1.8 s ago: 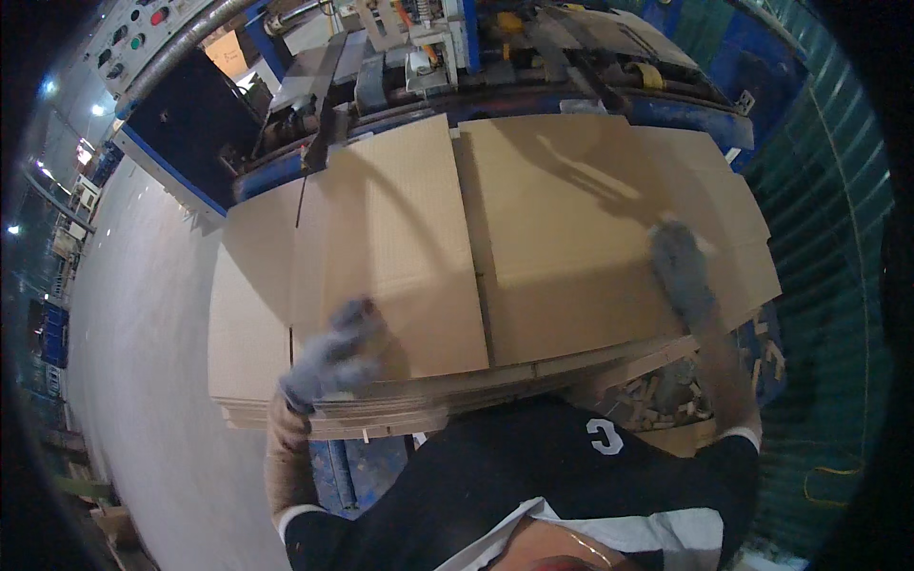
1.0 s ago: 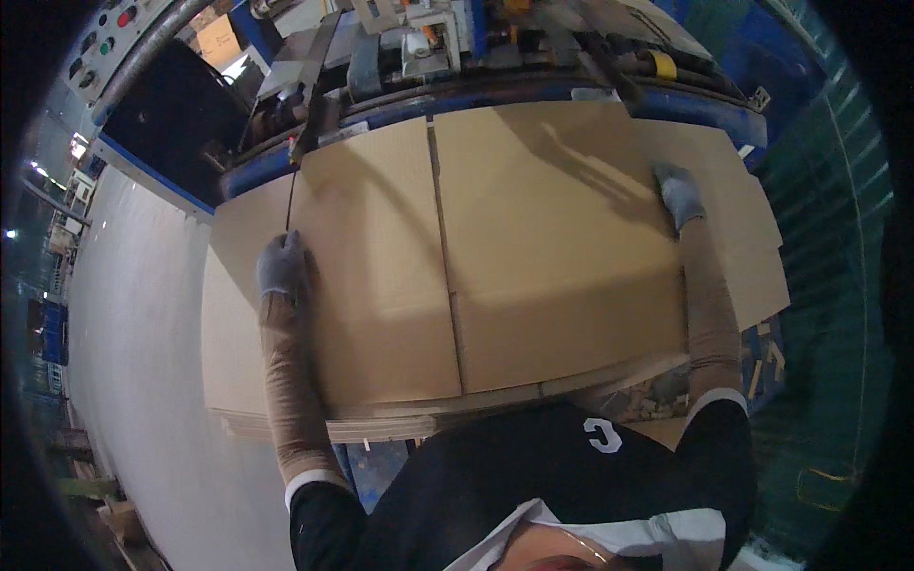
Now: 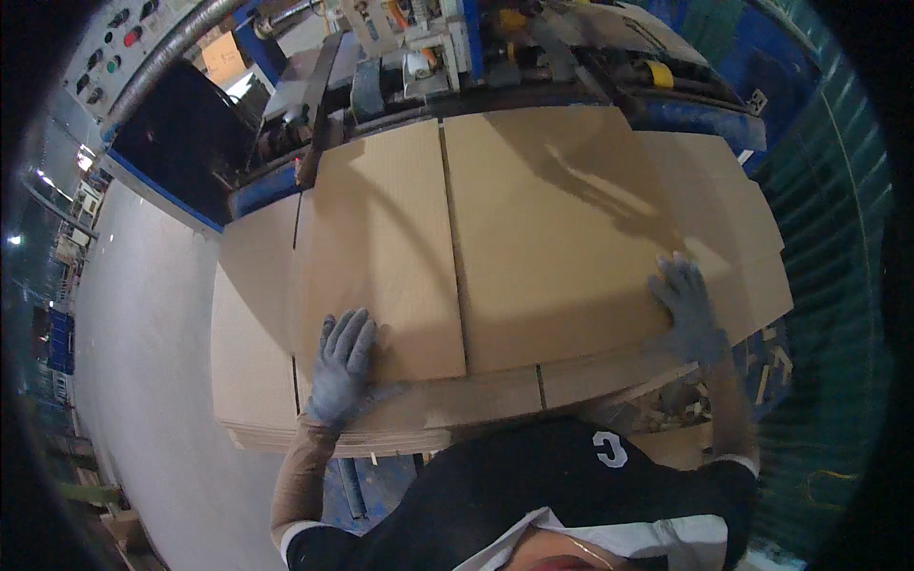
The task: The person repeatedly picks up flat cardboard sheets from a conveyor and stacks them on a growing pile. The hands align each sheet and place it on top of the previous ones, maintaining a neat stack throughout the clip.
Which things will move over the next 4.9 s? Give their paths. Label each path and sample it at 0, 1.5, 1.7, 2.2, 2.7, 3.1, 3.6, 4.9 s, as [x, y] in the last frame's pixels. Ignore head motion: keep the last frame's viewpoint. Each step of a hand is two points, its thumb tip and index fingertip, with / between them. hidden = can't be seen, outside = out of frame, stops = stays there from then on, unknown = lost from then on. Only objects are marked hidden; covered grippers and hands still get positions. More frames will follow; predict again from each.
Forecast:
brown slotted cardboard sheet: [478, 395] [517, 287] [520, 281] [512, 298] [523, 327] [487, 269] [488, 256] [482, 208]
left hand: [402, 381]/[369, 319] [216, 376]/[211, 379] [181, 402]/[181, 397] [159, 346]/[158, 325] [223, 394]/[215, 372] [416, 378]/[431, 346] [314, 266]/[309, 255] [389, 332]/[361, 279]
right hand: [646, 347]/[652, 281] [767, 283]/[772, 277] [779, 296]/[776, 287] [768, 258]/[785, 252] [778, 317]/[790, 292] [619, 356]/[605, 345] [672, 200]/[670, 200] [641, 304]/[647, 242]

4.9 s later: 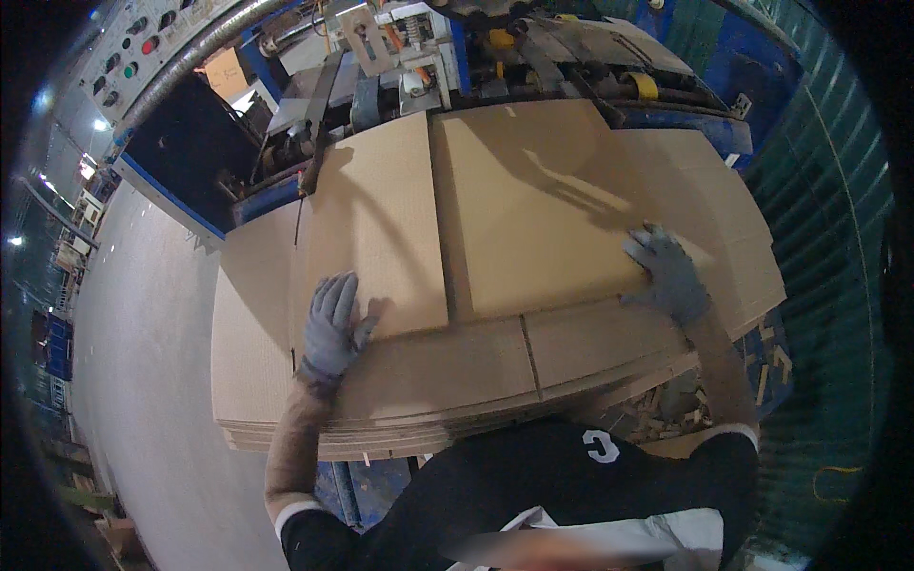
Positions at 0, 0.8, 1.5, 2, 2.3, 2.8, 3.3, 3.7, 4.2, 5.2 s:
brown slotted cardboard sheet: [471, 214] [489, 167] hidden hidden hidden hidden hidden hidden hidden hidden
brown slotted cardboard sheet: [471, 360] [471, 360] [508, 278] [492, 302] [485, 284] [480, 270] [483, 266] [479, 267] [477, 234] [483, 109]
left hand: [385, 333]/[360, 281] [359, 232]/[357, 202] [220, 394]/[220, 401] [250, 395]/[243, 386] [374, 397]/[385, 364] [294, 283]/[295, 280] [317, 239]/[310, 253] [324, 254]/[309, 247] [383, 367]/[375, 324] [325, 255]/[300, 235]
right hand: [629, 304]/[632, 244] [593, 227]/[596, 193] [758, 297]/[754, 282] [713, 339]/[715, 320] [612, 379]/[601, 366] [662, 211]/[659, 201] [654, 198]/[653, 189] [636, 231]/[640, 201] [638, 328]/[642, 270] [635, 227]/[650, 203]

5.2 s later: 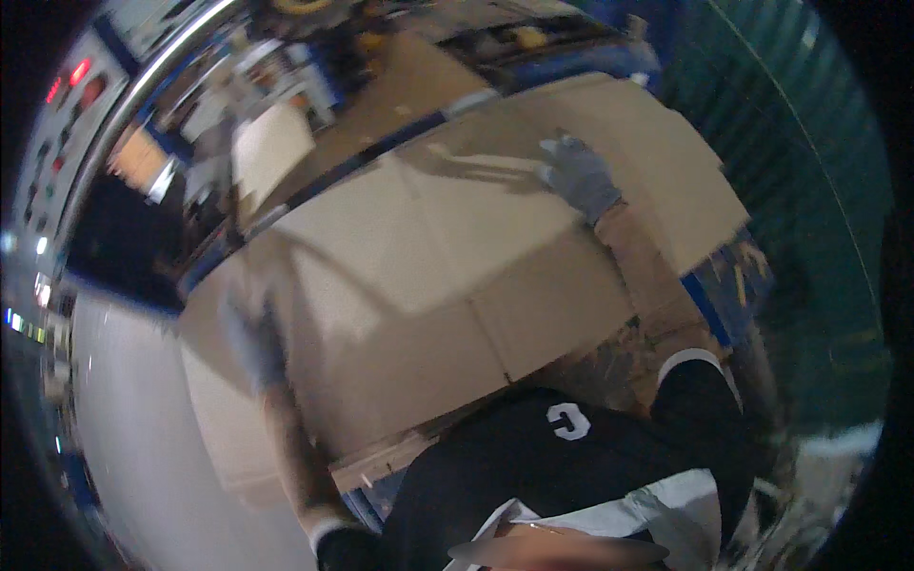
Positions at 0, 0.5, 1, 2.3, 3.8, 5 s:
brown slotted cardboard sheet: [450, 271] [451, 263] [424, 290] [405, 249] hidden hidden
brown slotted cardboard sheet: hidden hidden [222, 396] [222, 396] [222, 396] [424, 269]
left hand: [263, 302]/[236, 292] [231, 474]/[222, 478] [292, 445]/[275, 428] [251, 298]/[250, 304] [247, 484]/[235, 487] [298, 437]/[287, 438]
right hand: [548, 174]/[556, 146] [718, 213]/[721, 205] [605, 347]/[593, 328] [561, 150]/[559, 140] [702, 202]/[706, 198] [678, 244]/[674, 228]

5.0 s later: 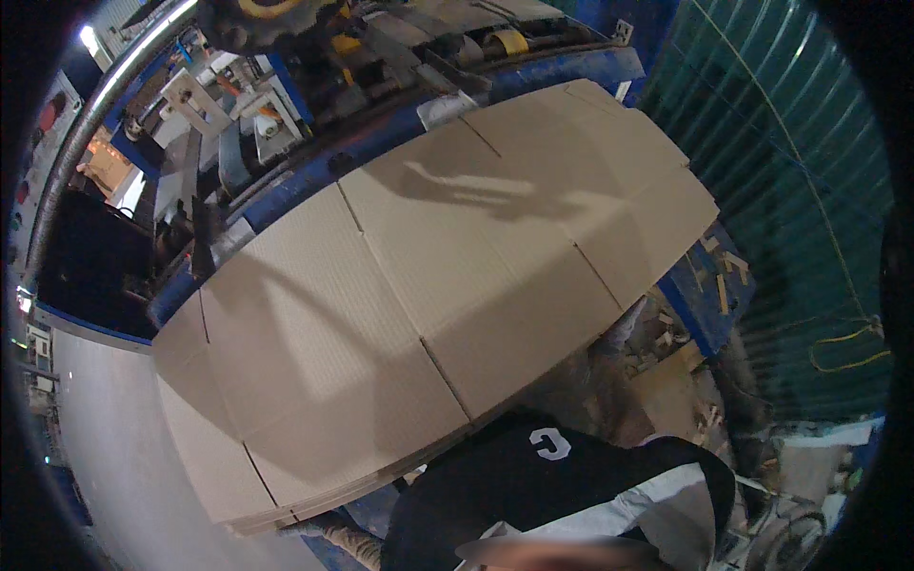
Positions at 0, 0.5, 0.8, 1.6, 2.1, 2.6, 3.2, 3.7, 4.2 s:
brown slotted cardboard sheet: [407, 300] [402, 300] [401, 300] [407, 293] [403, 359] [384, 321] [345, 196] [348, 155] hidden
brown slotted cardboard sheet: hidden hidden hidden hidden hidden [436, 314] [436, 314] [436, 314] [413, 301]
right hand: [671, 270]/[665, 251] [699, 253]/[708, 236] [578, 99]/[591, 87] [707, 260]/[707, 242] [636, 318]/[633, 289] [565, 355]/[541, 327] [473, 231]/[456, 186] [570, 194]/[580, 175] [662, 211]/[667, 203]

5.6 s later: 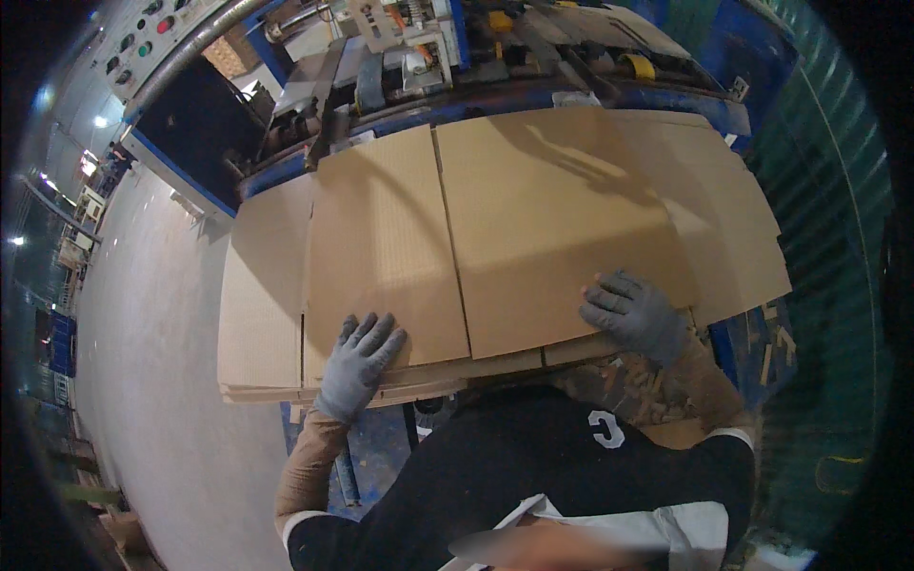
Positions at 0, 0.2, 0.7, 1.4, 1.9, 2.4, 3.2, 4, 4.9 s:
brown slotted cardboard sheet: [483, 243] [474, 213] [479, 106] hidden hidden hidden hidden hidden hidden
brown slotted cardboard sheet: [264, 293] [264, 293] [264, 293] [520, 254] [501, 267] [439, 269] [486, 247] [462, 83] hidden
brown slotted cardboard sheet: hidden hidden hidden hidden hidden hidden [265, 292] [265, 292] [503, 249]
left hand: [382, 358]/[399, 330] [379, 332]/[392, 297] [362, 189]/[343, 161] [217, 346]/[213, 352] [251, 405]/[255, 388] [273, 360]/[270, 336] [359, 357]/[373, 327] [279, 272]/[257, 275] [257, 362]/[254, 350]
right hand: [603, 331]/[587, 310] [593, 309]/[586, 268] [551, 170]/[559, 143] [801, 269]/[799, 251] [849, 292]/[863, 278] unknown

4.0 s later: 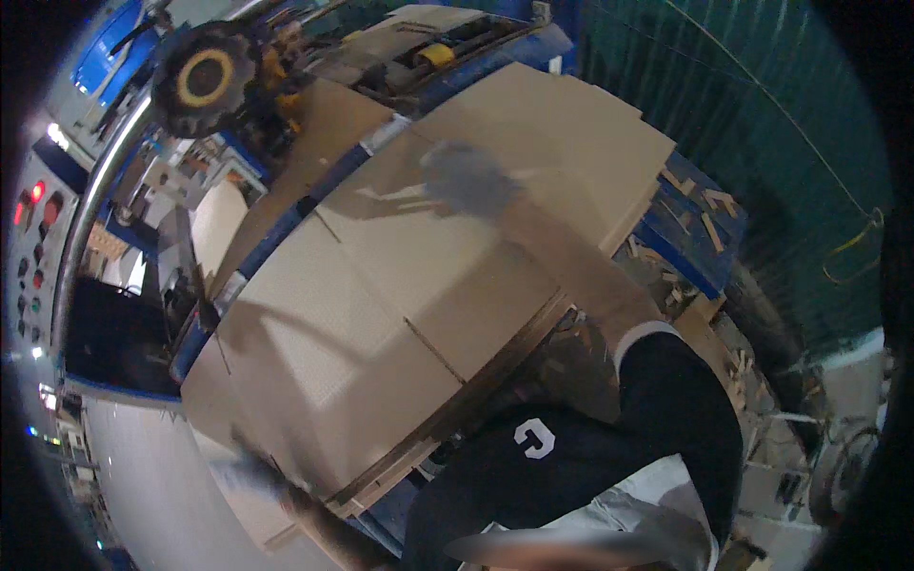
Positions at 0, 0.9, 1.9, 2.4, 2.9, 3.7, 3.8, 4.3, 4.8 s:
brown slotted cardboard sheet: [393, 293] [371, 327] [308, 237] [267, 162] hidden hidden hidden hidden hidden
brown slotted cardboard sheet: hidden hidden [406, 332] [402, 295] [375, 297] [356, 328] [350, 319] [302, 223] [281, 170]
left hand: [238, 431]/[225, 442] [265, 513]/[258, 504] [277, 330]/[252, 306] [258, 503]/[253, 513] [224, 557]/[215, 556] [342, 464]/[337, 434] [338, 458]/[325, 428] [257, 329]/[242, 306] [243, 477]/[244, 498]
right hand: [440, 188]/[446, 173] [615, 222]/[608, 189] [407, 239]/[391, 207] [631, 174]/[634, 160] [634, 133]/[629, 115] [537, 332]/[508, 318] [524, 320]/[495, 291] [415, 210]/[406, 182] [582, 171]/[609, 154]

